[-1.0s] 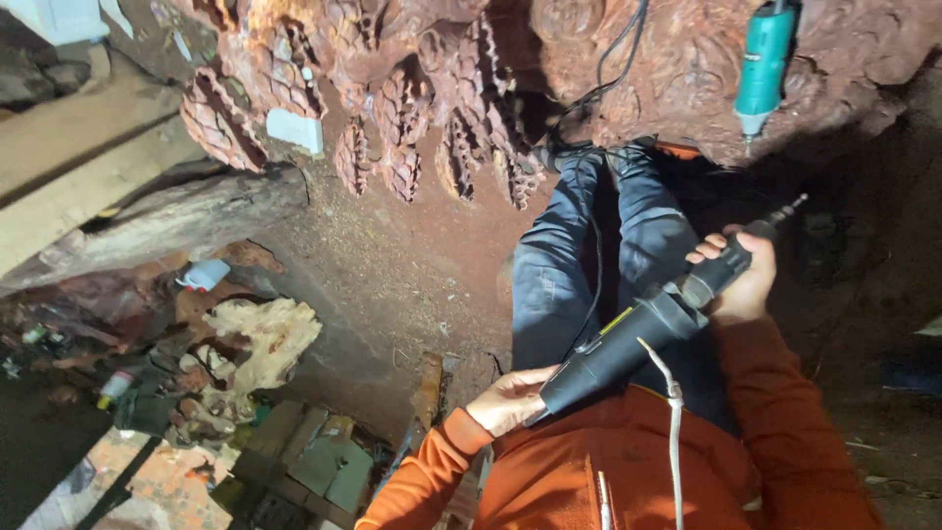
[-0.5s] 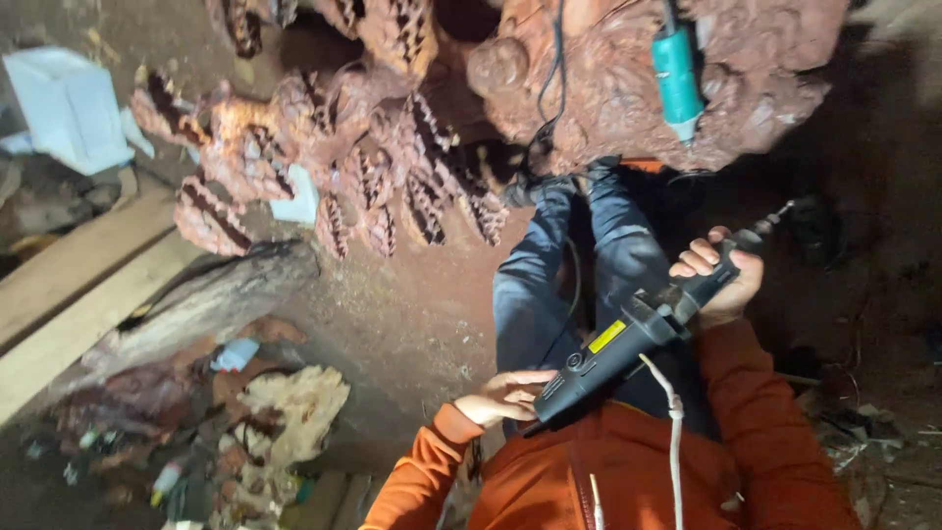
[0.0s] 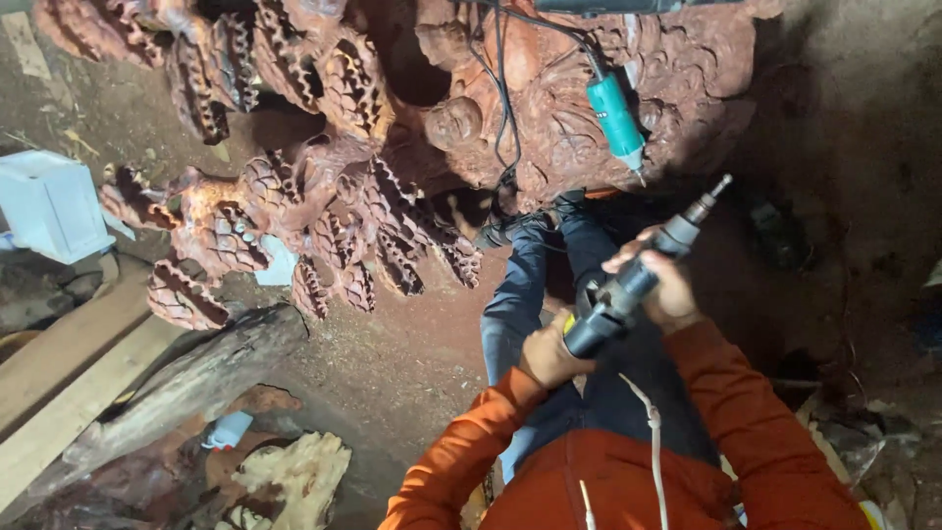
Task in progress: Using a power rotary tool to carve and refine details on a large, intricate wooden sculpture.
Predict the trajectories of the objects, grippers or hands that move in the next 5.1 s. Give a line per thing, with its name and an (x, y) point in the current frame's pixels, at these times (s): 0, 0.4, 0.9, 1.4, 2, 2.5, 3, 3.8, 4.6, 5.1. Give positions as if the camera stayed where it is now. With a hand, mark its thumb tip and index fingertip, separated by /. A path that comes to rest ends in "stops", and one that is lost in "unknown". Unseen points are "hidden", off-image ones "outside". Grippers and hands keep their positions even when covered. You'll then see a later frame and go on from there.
black and grey die grinder: (621, 294) (587, 258) (576, 252) (505, 169) (492, 89) (486, 90) (496, 96) (484, 96) (437, 129) (437, 129)
left hand: (606, 366)/(578, 314) (598, 325)/(569, 284) (603, 315)/(566, 270) (563, 373)/(534, 338) (582, 377)/(555, 353) (585, 375)/(560, 351) (584, 376)/(559, 350) (574, 369)/(544, 342) (487, 397)/(469, 370) (406, 386)/(388, 366)
right hand: (647, 257)/(642, 238) (564, 296)/(593, 244) (550, 284)/(589, 236) (498, 201)/(523, 174) (506, 109)/(535, 90) (501, 112)/(526, 90) (505, 127)/(541, 98) (498, 138)/(536, 104) (518, 216)/(527, 195) (448, 318)/(453, 301)

